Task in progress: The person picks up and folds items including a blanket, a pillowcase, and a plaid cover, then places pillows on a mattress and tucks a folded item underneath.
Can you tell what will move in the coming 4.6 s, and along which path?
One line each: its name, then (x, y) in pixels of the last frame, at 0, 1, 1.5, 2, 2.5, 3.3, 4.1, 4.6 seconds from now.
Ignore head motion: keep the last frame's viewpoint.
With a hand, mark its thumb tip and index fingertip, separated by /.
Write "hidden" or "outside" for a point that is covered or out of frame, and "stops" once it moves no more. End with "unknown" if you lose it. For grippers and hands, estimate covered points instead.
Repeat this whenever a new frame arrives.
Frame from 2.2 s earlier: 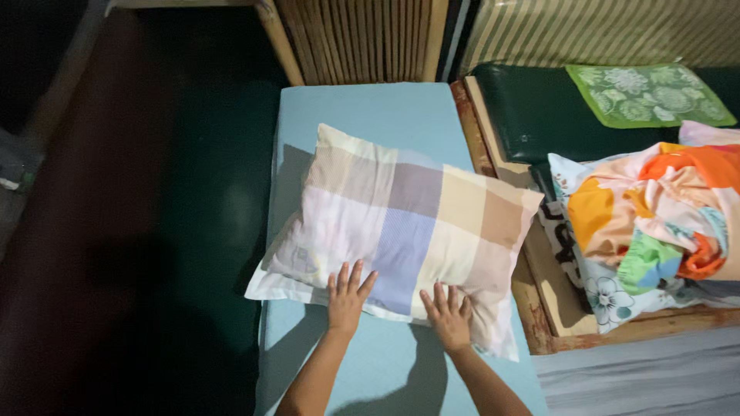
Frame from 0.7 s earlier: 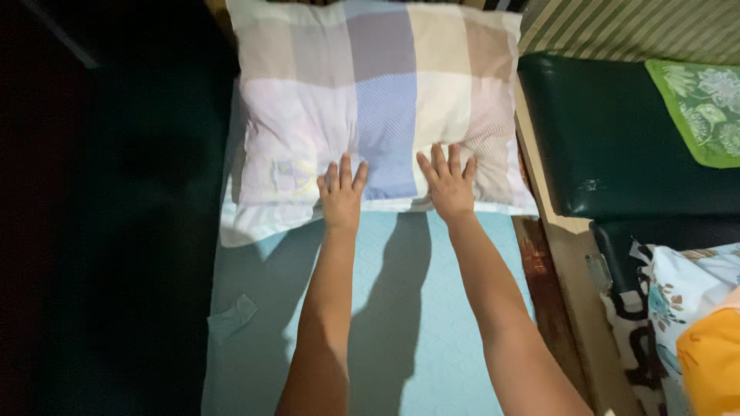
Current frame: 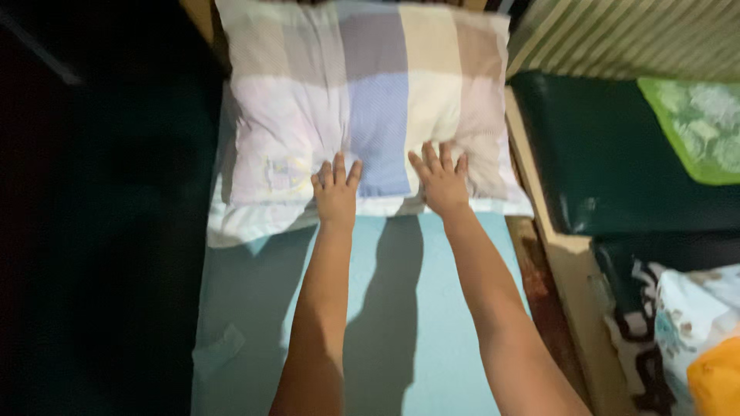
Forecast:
pastel plaid pillow: (370, 113) (368, 97) stops
left hand: (349, 184)/(357, 159) (430, 338)/(419, 287) outside unknown
right hand: (426, 190)/(412, 151) (457, 280)/(474, 229) outside unknown

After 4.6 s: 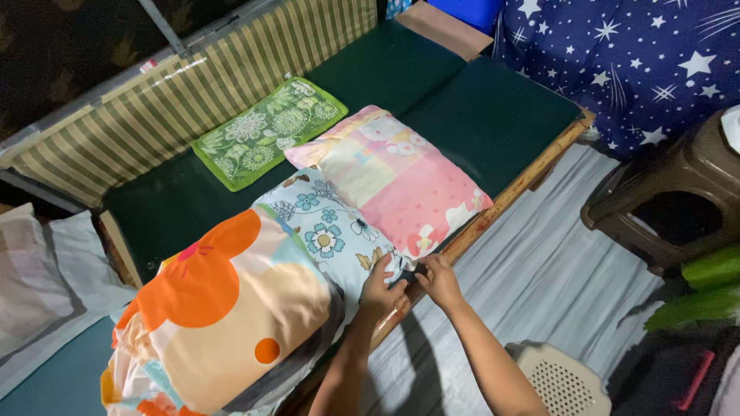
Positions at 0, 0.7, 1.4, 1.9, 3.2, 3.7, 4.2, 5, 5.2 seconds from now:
pink patterned pillow: (393, 179) (381, 184) outside outside outside outside outside outside outside
left hand: (405, 285)/(389, 255) (403, 273)/(375, 243) (283, 321)/(331, 309) outside outside outside outside outside outside
right hand: (417, 277)/(420, 262) (428, 221)/(431, 226) outside unknown

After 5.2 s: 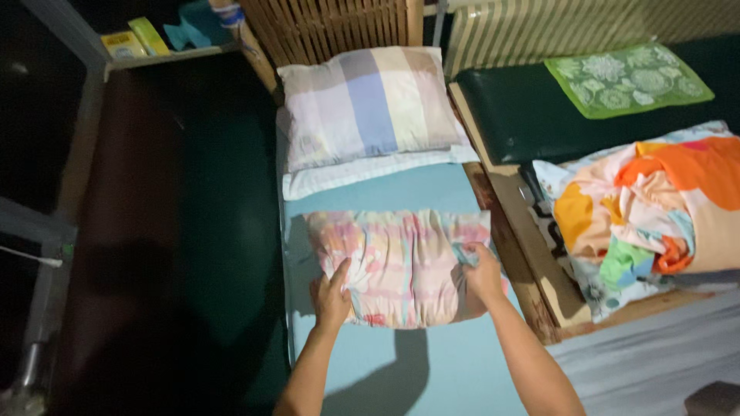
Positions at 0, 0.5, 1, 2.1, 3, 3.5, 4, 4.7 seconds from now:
pink patterned pillow: (400, 266) (377, 180) (367, 140) (359, 78) stops
left hand: (346, 293)/(347, 261) (313, 221)/(315, 193) (307, 187)/(306, 164) (349, 153)/(345, 119) (420, 259)/(412, 225) outside/(583, 398) outside (720, 359)/(719, 307)
right hand: (467, 264)/(468, 246) (452, 196)/(447, 195) (438, 154)/(435, 155) (400, 137)/(407, 106) (506, 265)/(526, 224) outside outside outside

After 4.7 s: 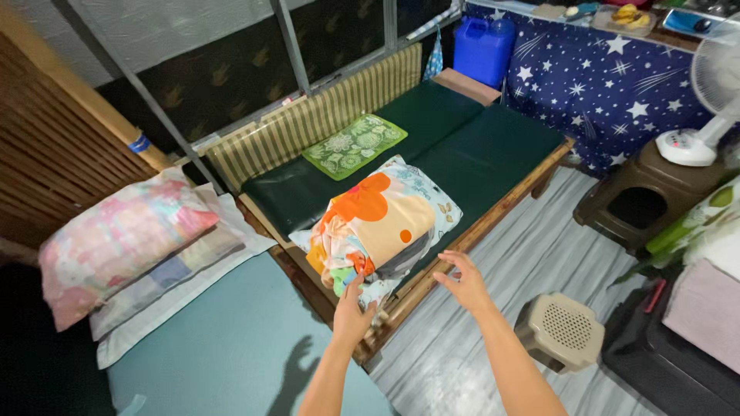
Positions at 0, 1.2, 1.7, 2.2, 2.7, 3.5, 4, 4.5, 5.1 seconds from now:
folded orange flower blanket: (370, 225) (374, 223) (372, 215) (347, 200) (288, 278) (289, 361) (320, 358) stops
white and blue floral pillow: (425, 199) (425, 199) (425, 199) (425, 199) (425, 199) (425, 199) (425, 199) (379, 214) (340, 245)
left hand: (375, 303)/(360, 275) (366, 257)/(370, 263) (366, 249)/(361, 247) (339, 260)/(332, 250) (281, 344)/(275, 325) (347, 341)/(339, 342) (368, 279)/(363, 287) (370, 268)/(364, 267) (312, 312)/(307, 304)
right hand: (435, 275)/(439, 255) (418, 234)/(431, 224) (414, 219)/(418, 216) (416, 206)/(405, 203) (359, 284)/(350, 282) (375, 291)/(379, 281) (395, 270)/(399, 263) (399, 258)/(404, 254) (393, 241)/(388, 254)

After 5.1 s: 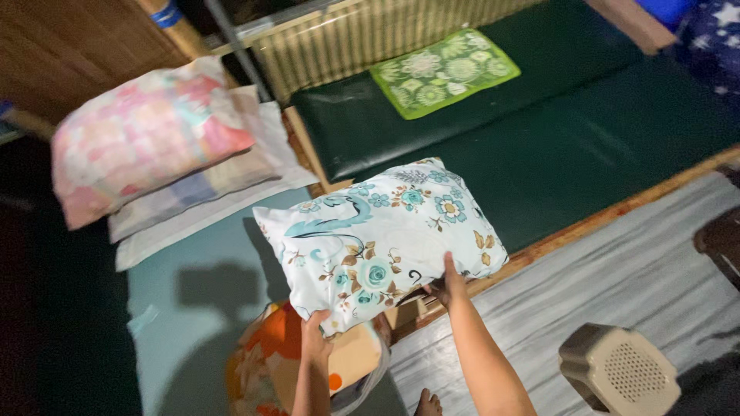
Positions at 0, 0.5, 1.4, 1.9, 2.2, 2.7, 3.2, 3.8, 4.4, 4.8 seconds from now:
white and blue floral pillow: (382, 240) (309, 291) (364, 240) (423, 219) stops
black and white geometric pillow: (410, 295) (396, 331) (294, 351) (305, 333) (289, 341) (298, 337) (246, 364) (117, 303) (182, 304) (152, 295)
left hand: (327, 312)/(325, 295) (251, 356)/(250, 337) (307, 299)/(297, 285) (295, 357)/(282, 364) (301, 360)/(309, 362) (315, 334)/(318, 329) (252, 370)/(259, 349) (109, 342)/(125, 315) (120, 386)/(158, 364) (143, 372)/(183, 344)
right hand: (449, 249)/(438, 256) (428, 258)/(447, 256) (460, 245)/(454, 232) (393, 289)/(395, 288) (365, 308)/(373, 298) (334, 335)/(339, 336) (341, 322)/(324, 305) (226, 282)/(238, 247) (239, 260)/(232, 245) (191, 269)/(194, 250)

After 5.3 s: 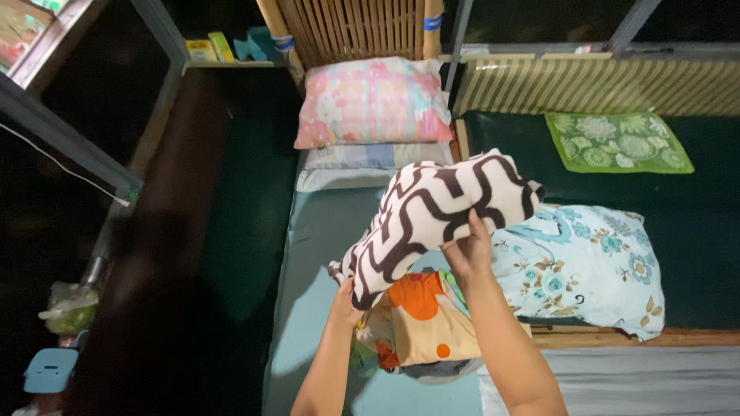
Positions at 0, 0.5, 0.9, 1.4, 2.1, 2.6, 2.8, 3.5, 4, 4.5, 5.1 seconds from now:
black and white geometric pillow: (434, 220) (440, 218) (444, 222) (418, 214) (405, 196) (388, 172) (378, 170) (385, 40) (380, 90) stops
left hand: (354, 274)/(368, 268) (361, 266)/(373, 258) (364, 262)/(370, 254) (335, 238)/(326, 215) (332, 212)/(325, 192) (334, 187)/(329, 164) (334, 185)/(330, 158) (315, 80)/(291, 52) (359, 133)/(343, 112) (361, 157)/(356, 139) (394, 240)/(393, 225)
right hand: (472, 209)/(456, 196) (481, 209)/(465, 198) (491, 210)/(477, 200) (471, 202)/(461, 194) (454, 182)/(447, 175) (427, 164)/(424, 160) (416, 161)/(414, 156) (439, 71)/(434, 67) (412, 122)/(417, 122) (409, 142)/(413, 133) (456, 232)/(455, 220)

